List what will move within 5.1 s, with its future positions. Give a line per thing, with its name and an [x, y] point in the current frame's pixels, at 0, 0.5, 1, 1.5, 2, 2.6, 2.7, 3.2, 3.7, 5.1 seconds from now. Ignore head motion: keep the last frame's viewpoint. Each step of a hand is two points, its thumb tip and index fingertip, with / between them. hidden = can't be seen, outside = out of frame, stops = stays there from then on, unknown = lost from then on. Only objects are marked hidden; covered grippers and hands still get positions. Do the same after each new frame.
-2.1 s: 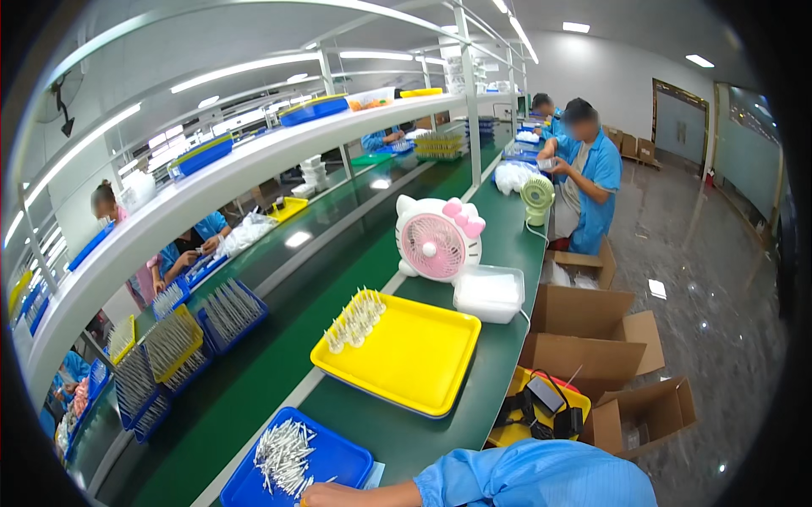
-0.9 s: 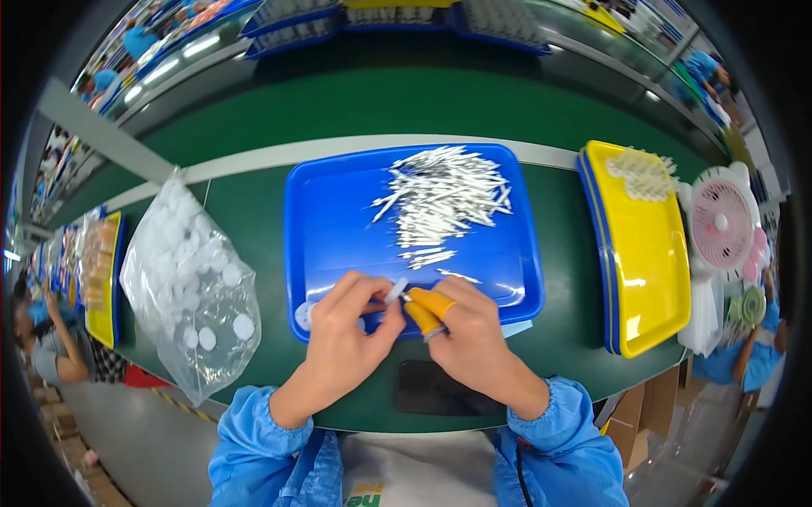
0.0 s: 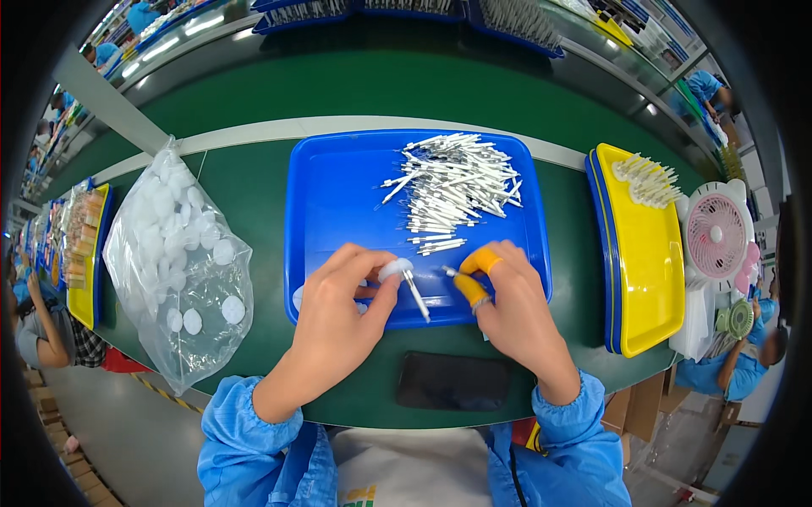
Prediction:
white perforated plastic disc: [395, 269] [404, 280] [410, 286] [408, 285] [392, 274] [402, 283] [404, 283] [405, 290] [388, 266] [406, 283]
white wire-tipped stick: [417, 297] [425, 317] [422, 313] [419, 310] [416, 306] hidden hidden hidden [400, 305] hidden
white wire-tipped stick: [462, 278] [430, 300] [423, 295] [423, 297] [423, 300] [426, 306] [425, 305] [417, 303] [409, 300] hidden
white wire-tipped stick: hidden hidden hidden hidden [431, 282] [424, 287] [422, 288] [419, 292] [415, 296] hidden
white wire-tipped stick: hidden hidden hidden hidden hidden hidden hidden hidden [445, 258] [415, 289]
left hand: [392, 279]/[395, 264] [404, 291]/[408, 272] [405, 297]/[405, 284] [402, 299]/[403, 282] [391, 284]/[390, 274] [400, 295]/[396, 283] [401, 295]/[398, 282] [401, 305]/[400, 286] [385, 278]/[383, 264] [398, 302]/[398, 281]
right hand: [472, 290]/[467, 273] [457, 332]/[440, 303] [446, 321]/[431, 298] [438, 320]/[428, 298] [458, 309]/[445, 282] [452, 310]/[431, 284] [447, 316]/[427, 289] [436, 329]/[424, 308] [463, 271]/[454, 256] [439, 314]/[419, 289]

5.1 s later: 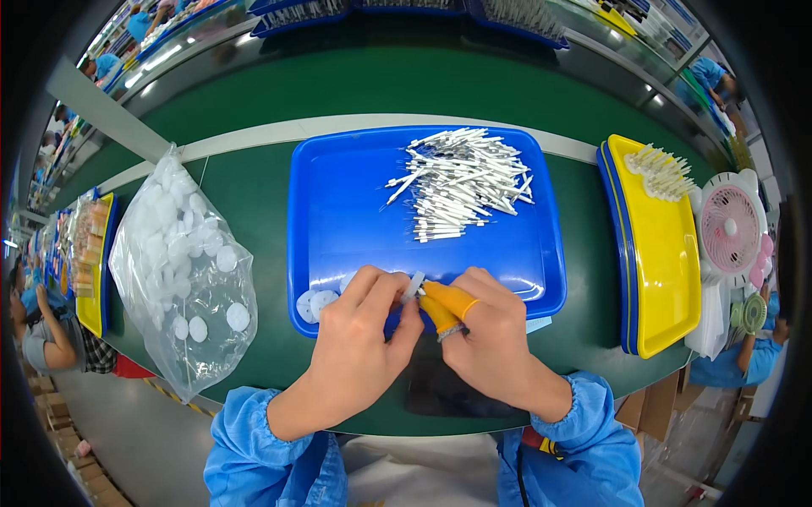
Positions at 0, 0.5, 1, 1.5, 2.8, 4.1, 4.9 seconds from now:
white perforated plastic disc: [414, 286] [420, 288] [419, 287] [418, 286] [433, 305] [430, 301] [446, 301]
left hand: [405, 306]/[406, 285] [426, 312]/[416, 254] [417, 313]/[411, 256] [427, 313]/[411, 253] [432, 333]/[433, 267] [432, 327]/[430, 260] [424, 339]/[414, 252]
right hand: [449, 318]/[427, 293] [467, 332]/[439, 295] [476, 340]/[446, 296] [475, 341]/[446, 303] [476, 341]/[441, 303] [473, 342]/[444, 304] [470, 318]/[470, 301]

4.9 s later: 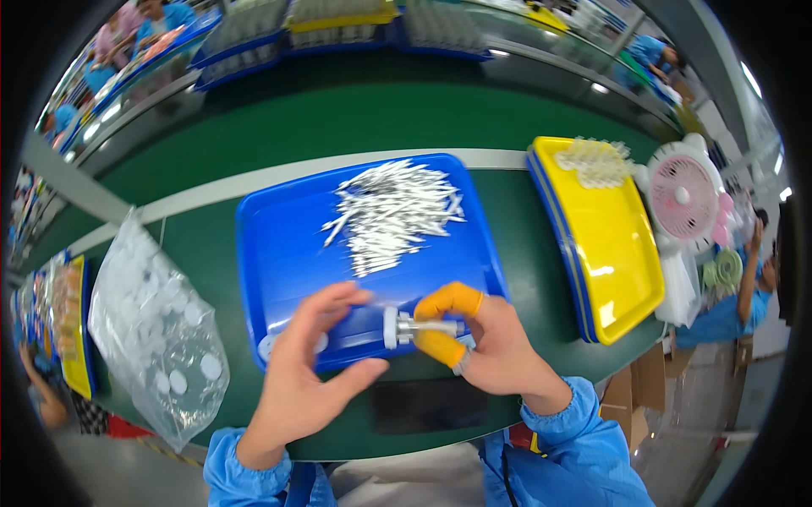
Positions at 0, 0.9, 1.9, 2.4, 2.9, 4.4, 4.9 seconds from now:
white perforated plastic disc: [391, 327] [581, 179] hidden hidden hidden hidden hidden
white perforated plastic disc: hidden [318, 333] [321, 324] [356, 321] [354, 316] [360, 319] [362, 320]
white wire-tipped stick: hidden hidden hidden hidden [383, 326] [391, 344] [390, 346]
left hand: [377, 364]/[354, 287] [327, 334]/[317, 318] [322, 321]/[317, 307] [363, 327]/[363, 319] [355, 328]/[354, 311] [359, 329]/[357, 315] [361, 333]/[358, 321]
right hand: [416, 339]/[414, 324] [595, 171]/[601, 160] [446, 314]/[429, 294] [409, 358]/[387, 331] [406, 346]/[385, 321] [423, 348]/[396, 317] [415, 357]/[394, 330]

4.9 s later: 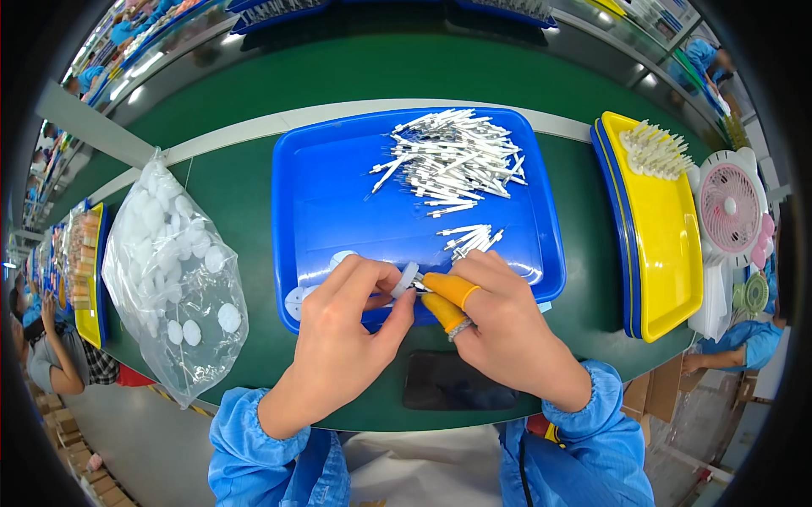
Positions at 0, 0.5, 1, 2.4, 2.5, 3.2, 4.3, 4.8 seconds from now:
white perforated plastic disc: [406, 279] [408, 284] [403, 278] [393, 270] [389, 270] [395, 269] [410, 281] [411, 288]
white wire-tipped stick: [431, 312] [430, 313] [429, 315] [416, 303] [413, 305] [412, 309] hidden hidden
white wire-tipped stick: [422, 286] [429, 297] [436, 309] [426, 297] [423, 298] [424, 304] hidden hidden
left hand: [400, 293]/[399, 280] [406, 301]/[402, 281] [398, 290]/[399, 278] [394, 286]/[393, 268] [391, 284]/[391, 267] [392, 282]/[380, 271] [405, 296]/[399, 284] [409, 306]/[405, 285]
right hand: [456, 326]/[437, 294] [445, 317]/[425, 290] [475, 306]/[458, 276] [481, 289]/[465, 268] [496, 283]/[480, 263] [530, 278]/[520, 260] [466, 323]/[442, 291] [449, 329]/[429, 295]

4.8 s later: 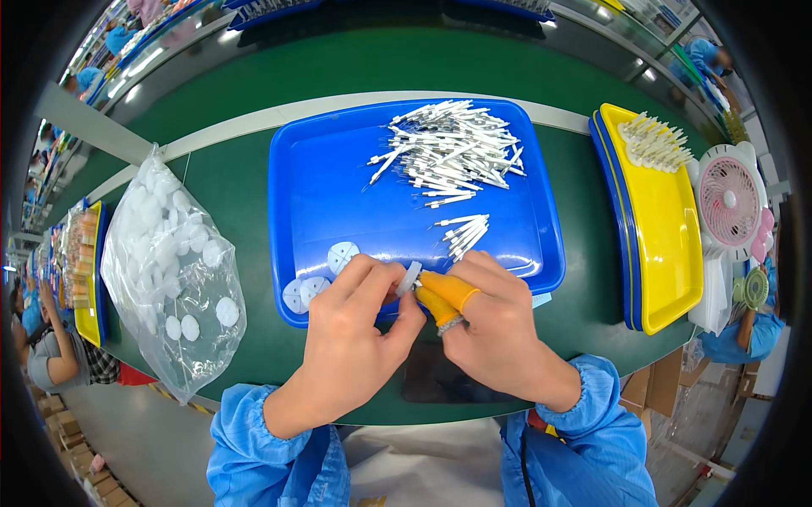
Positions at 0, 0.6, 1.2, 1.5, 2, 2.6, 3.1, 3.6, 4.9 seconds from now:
white perforated plastic disc: [409, 279] [418, 270] [417, 271] [424, 280] [425, 280] [434, 293] [432, 290] [432, 288] [679, 182]
left hand: [407, 297]/[402, 276] [411, 304]/[407, 242] [419, 303]/[406, 243] [424, 309]/[414, 247] [421, 313]/[414, 246] [430, 321]/[429, 253] [432, 320]/[425, 252] [431, 319]/[425, 251] [344, 262]/[329, 246]
right hand: [448, 321]/[427, 286] [467, 321]/[436, 277] [476, 329]/[438, 285] [480, 325]/[445, 280] [484, 326]/[453, 280] [477, 328]/[442, 288] [482, 332]/[448, 290] [473, 344]/[444, 310] [690, 179]/[694, 172]

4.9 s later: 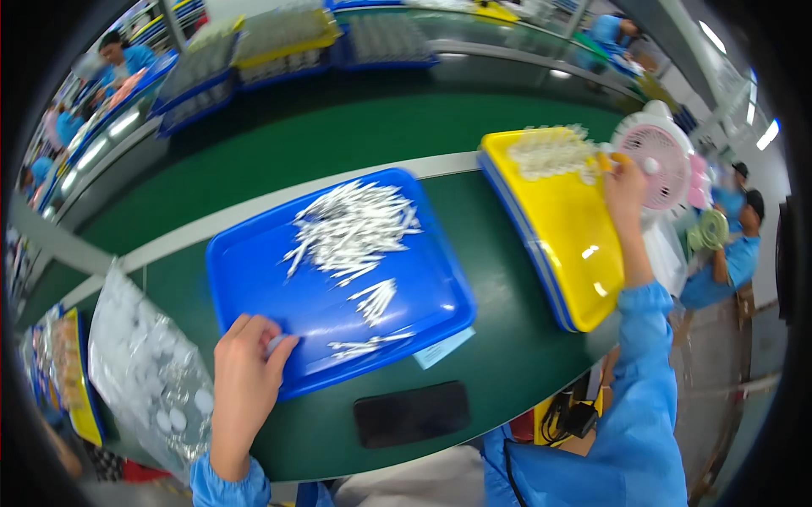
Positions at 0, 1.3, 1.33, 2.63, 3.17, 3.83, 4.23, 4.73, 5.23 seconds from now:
white perforated plastic disc: [277, 343] [327, 336] [327, 335] [333, 344] [316, 332] [331, 340] [333, 341] [325, 337] [319, 336]
white wire-tipped stick: hidden hidden hidden [353, 348] [349, 348] [363, 363] [362, 358] [360, 352] [356, 354]
white wire-tipped stick: hidden hidden hidden [387, 307] [391, 310] [357, 345] stops
left hand: [287, 344]/[271, 333] [334, 346]/[330, 331] [336, 347]/[330, 330] [341, 358]/[333, 344] [318, 341]/[316, 329] [334, 351]/[334, 336] [341, 352]/[332, 341] [332, 350]/[323, 338] [326, 344]/[323, 335]
right hand: [599, 167]/[603, 158] [394, 365]/[363, 339] [396, 363]/[364, 336] [387, 378]/[368, 353] [422, 321]/[403, 306] [396, 363]/[361, 341] [389, 371]/[364, 348] [389, 351]/[366, 335] [407, 340]/[380, 321]

